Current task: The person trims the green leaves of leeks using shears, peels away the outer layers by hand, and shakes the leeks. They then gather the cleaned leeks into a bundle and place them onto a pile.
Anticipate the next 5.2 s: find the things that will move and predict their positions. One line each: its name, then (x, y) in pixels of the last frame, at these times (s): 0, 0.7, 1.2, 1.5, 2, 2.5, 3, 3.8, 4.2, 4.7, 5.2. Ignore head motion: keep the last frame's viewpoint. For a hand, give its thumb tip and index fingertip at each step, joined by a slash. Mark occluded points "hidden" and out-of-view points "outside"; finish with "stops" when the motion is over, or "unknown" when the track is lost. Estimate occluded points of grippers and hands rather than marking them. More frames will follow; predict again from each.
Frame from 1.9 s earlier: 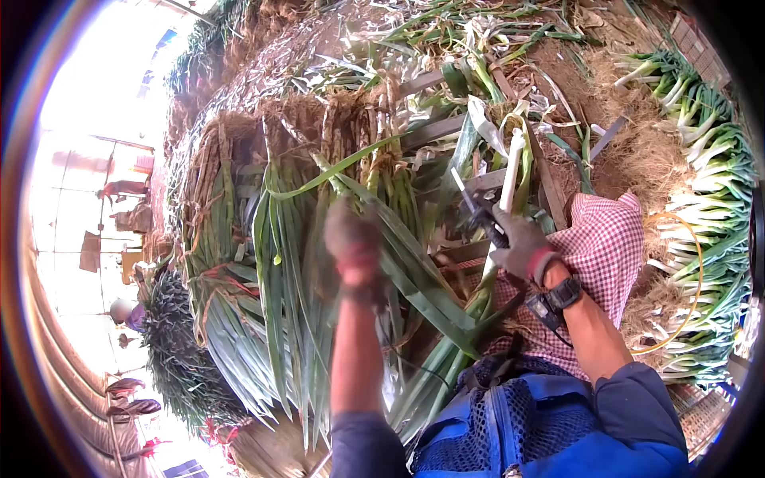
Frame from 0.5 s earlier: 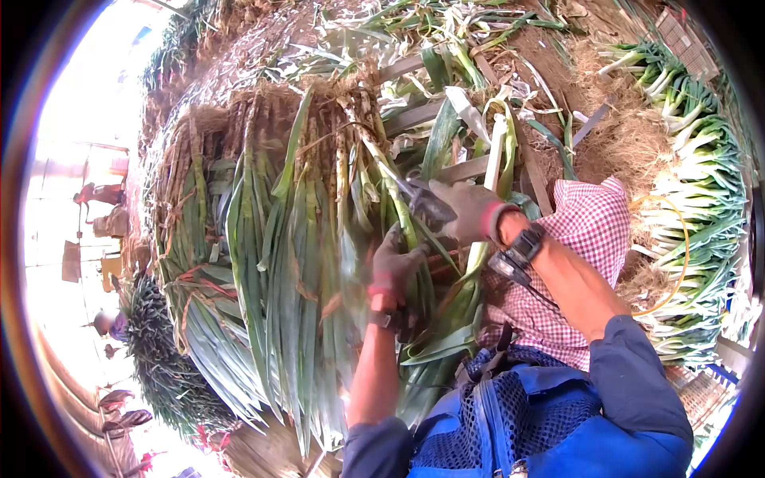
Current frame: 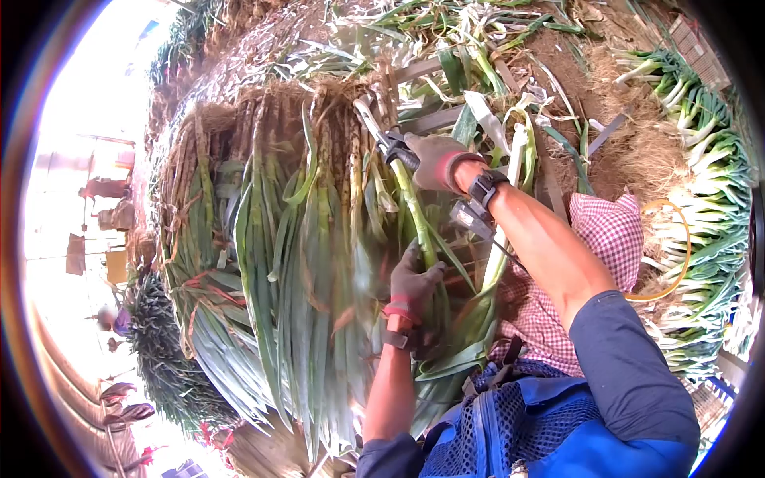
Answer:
black air gun with metal nozzle: (397, 148) (474, 272) (444, 228) (405, 163) (458, 225) (509, 211) (453, 234) (405, 142) (466, 241) (457, 240) (418, 159)
long leek: (414, 206) (418, 226) (417, 226) (419, 222) (441, 231) (506, 251) (474, 222) stops
leek with thick white stalk: hidden hidden hidden hidden (408, 217) (408, 217) (410, 209) (397, 174) (408, 201) (411, 221) (408, 217)
left hand: (440, 261)/(426, 236) (446, 267)/(435, 241) (441, 272)/(430, 245) (447, 274)/(427, 247) (463, 285)/(446, 254) (498, 324)/(493, 287) (420, 235)/(411, 233) (424, 208)/(399, 204) (429, 222)/(414, 214) (431, 236)/(414, 221) (431, 237)/(418, 221)
right hand: (425, 168)/(418, 150) (505, 306)/(492, 254) (469, 246)/(457, 209) (435, 184)/(428, 165) (481, 258)/(474, 210) (520, 251)/(519, 199) (484, 261)/(477, 234) (426, 162)/(425, 146) (488, 274)/(482, 229) (481, 269)/(475, 233) (437, 180)/(436, 158)

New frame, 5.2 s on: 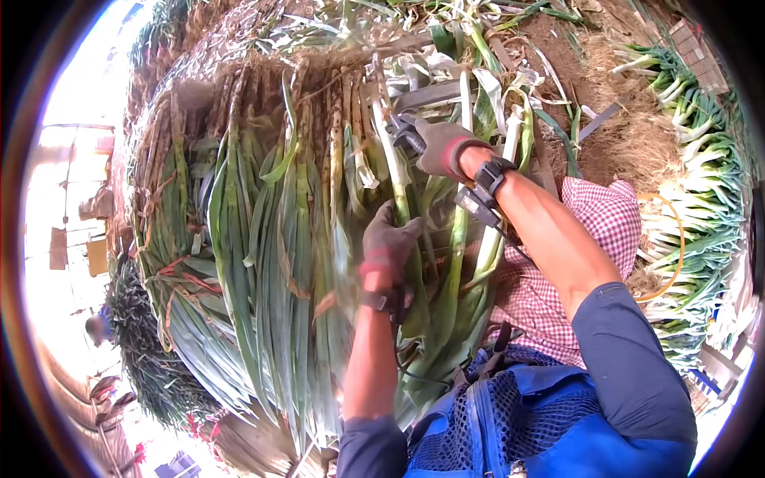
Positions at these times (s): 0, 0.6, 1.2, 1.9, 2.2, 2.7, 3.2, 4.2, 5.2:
black air gun with metal nozzle: (406, 134) (486, 269) (505, 220) (440, 187) (416, 134) (404, 105) (428, 145) (443, 204) (405, 217)
leek with thick white stalk: (399, 195) (419, 226) (509, 269) (458, 172) stops
slender leek: hidden hidden (410, 173) (395, 160) (394, 148) (405, 155) (429, 187) (504, 199) (504, 199)
large leek with loose sheath: hidden hidden hidden hidden hidden hidden (372, 183) (372, 183) (355, 201)
left hand: (419, 217)/(404, 200) (429, 227)/(414, 209) (496, 284)/(483, 249) (418, 198)/(418, 198) (409, 162)/(394, 162) (422, 183)/(409, 173) (449, 219)/(430, 200) (407, 229)/(405, 214) (375, 217)/(372, 214)
right hand: (427, 156)/(426, 133) (516, 305)/(503, 247) (520, 254)/(519, 193) (466, 214)/(458, 175) (439, 159)/(437, 136) (426, 125)/(422, 102) (453, 174)/(447, 135) (465, 241)/(456, 184) (422, 251)/(414, 190)

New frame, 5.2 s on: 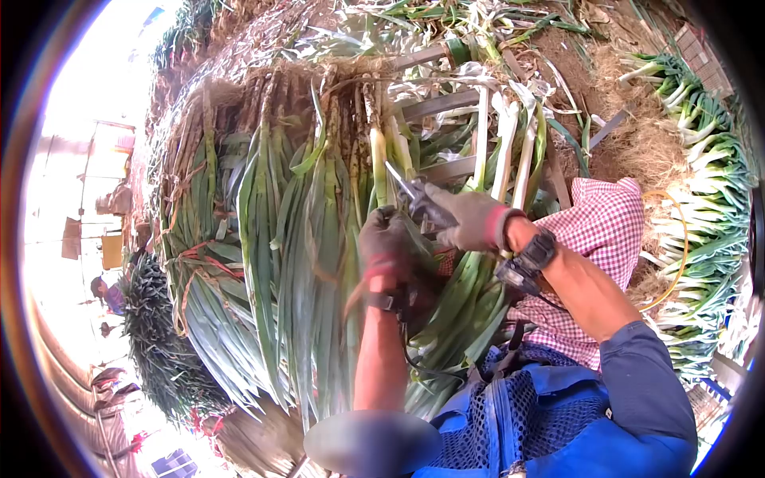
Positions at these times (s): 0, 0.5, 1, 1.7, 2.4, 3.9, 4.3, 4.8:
black air gun with metal nozzle: (426, 204) (389, 126) (419, 166) (450, 226) (429, 173) (532, 221) (474, 213) (440, 212)
large leek with loose sheath: (381, 185) (378, 178) (390, 185) (404, 203) (406, 191) (508, 137) stops
long peeled leek leaf: hidden hidden hidden hidden hidden (443, 64) (423, 72) (423, 72)
left hand: (397, 208)/(394, 206) (389, 203)/(380, 204) (404, 206)/(382, 211) (415, 223)/(399, 223) (425, 221)/(411, 223) (395, 66)/(389, 61) (413, 208)/(403, 195) (425, 207)/(421, 203)
right hand: (441, 235)/(434, 181) (411, 144)/(402, 119) (434, 194)/(423, 149) (471, 261)/(459, 206) (447, 204)/(433, 157) (544, 258)/(540, 199) (491, 252)/(484, 189) (456, 241)/(450, 191)

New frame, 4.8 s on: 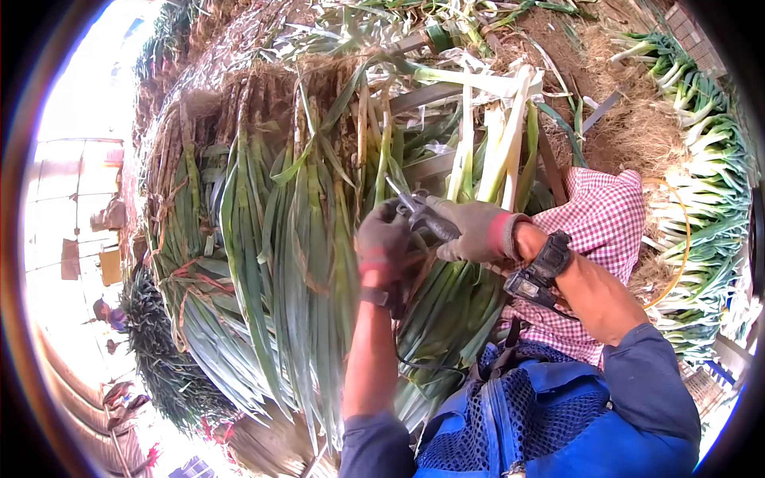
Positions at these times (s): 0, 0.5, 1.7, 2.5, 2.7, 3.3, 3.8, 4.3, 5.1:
black air gun with metal nozzle: (424, 216) (411, 141) (414, 166) (406, 135) (403, 129) (430, 196) (394, 182) (377, 110) (472, 192)
thin curved leek: (381, 179) (381, 165) (385, 176) (384, 177) (383, 179) (438, 170) (434, 180) stops
pale-stemmed leek: hidden hidden hidden (360, 158) (360, 158) (360, 158) (359, 175) (360, 165) (422, 197)
left hand: (410, 209)/(406, 204) (385, 193)/(373, 182) (390, 195)/(371, 202) (393, 198)/(371, 203) (394, 204)/(371, 206) (427, 223)/(419, 216) (379, 205)/(372, 203) (363, 185)/(355, 181) (424, 242)/(417, 242)
right hand: (443, 247)/(435, 193) (420, 169)/(420, 127) (433, 200)/(426, 163) (422, 161)/(418, 124) (418, 157)/(413, 116) (455, 229)/(435, 172) (419, 207)/(403, 160) (395, 130)/(388, 104) (492, 236)/(476, 168)

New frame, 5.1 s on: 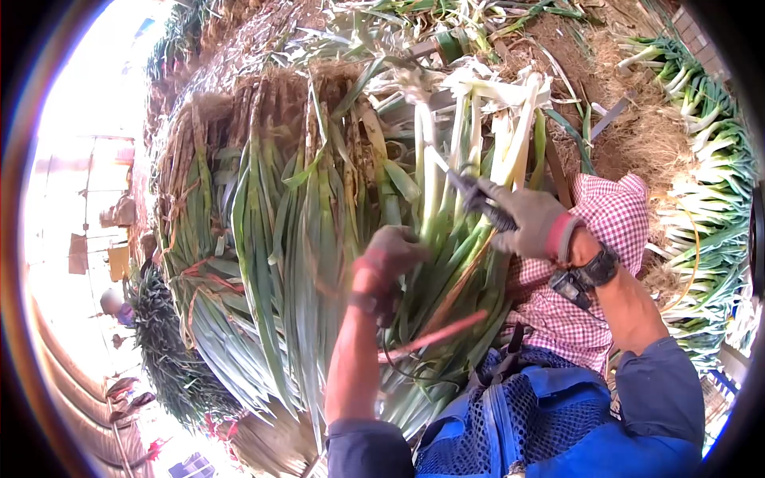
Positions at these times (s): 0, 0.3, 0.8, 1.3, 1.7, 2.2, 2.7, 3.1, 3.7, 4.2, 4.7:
black air gun with metal nozzle: (478, 200) (478, 212) (452, 173) (416, 130) (411, 126) (423, 223) (409, 214) (386, 144) (435, 178) (438, 224) (426, 202)
pale-stemmed leek: (430, 203) (484, 221) (480, 218) (480, 218) (480, 218) (480, 218) hidden hidden hidden hidden hidden
very thin leek: (417, 179) (417, 182) (405, 175) (392, 147) (392, 142) (379, 159) stops
thick leek with broad leaves: (382, 170) (382, 170) (382, 170) (382, 170) (382, 170) (382, 170) (368, 172) (371, 168) (384, 170) (381, 190) (383, 191)
left hand: (431, 247)/(424, 248) (469, 271)/(461, 267) (427, 219)/(427, 219) (416, 173)/(400, 159) (423, 174)/(398, 162) (414, 232)/(420, 224) (382, 218)/(382, 207) (378, 199)/(377, 192) (403, 201)/(388, 206) (402, 212)/(376, 211) (405, 213)/(376, 213)
right hand: (497, 243)/(483, 176) (505, 254)/(479, 195) (482, 202)/(459, 165) (443, 143)/(425, 117) (436, 144)/(421, 115) (452, 242)/(428, 194) (438, 235)/(415, 190) (408, 159)/(397, 137) (451, 214)/(437, 162) (467, 265)/(442, 203) (445, 242)/(423, 185)

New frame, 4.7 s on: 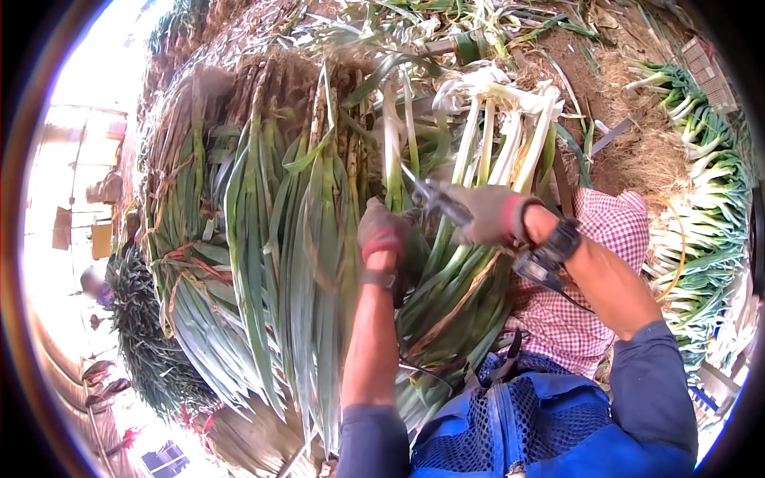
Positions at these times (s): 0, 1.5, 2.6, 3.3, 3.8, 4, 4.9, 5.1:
black air gun with metal nozzle: (440, 201) (462, 180) (488, 210) (458, 187) (412, 189) (402, 198) (414, 167) (434, 196)
thick leek with broad leaves: (394, 185) (374, 180) (390, 98) (457, 192) (423, 167) stops
small leek: hidden hidden hidden hidden (364, 173) (364, 173) (368, 158) (372, 166)
left hand: (411, 211)/(379, 207) (392, 192)/(387, 195) (403, 106)/(396, 101) (463, 228)/(455, 215) (393, 212)/(389, 206) (389, 210)/(387, 206) (390, 180)/(368, 184) (389, 194)/(383, 203)
right hand: (458, 243)/(437, 183) (482, 232)/(463, 159) (510, 248)/(498, 175) (474, 232)/(457, 163) (446, 224)/(418, 182) (437, 221)/(407, 183) (438, 194)/(421, 150) (460, 230)/(438, 172)

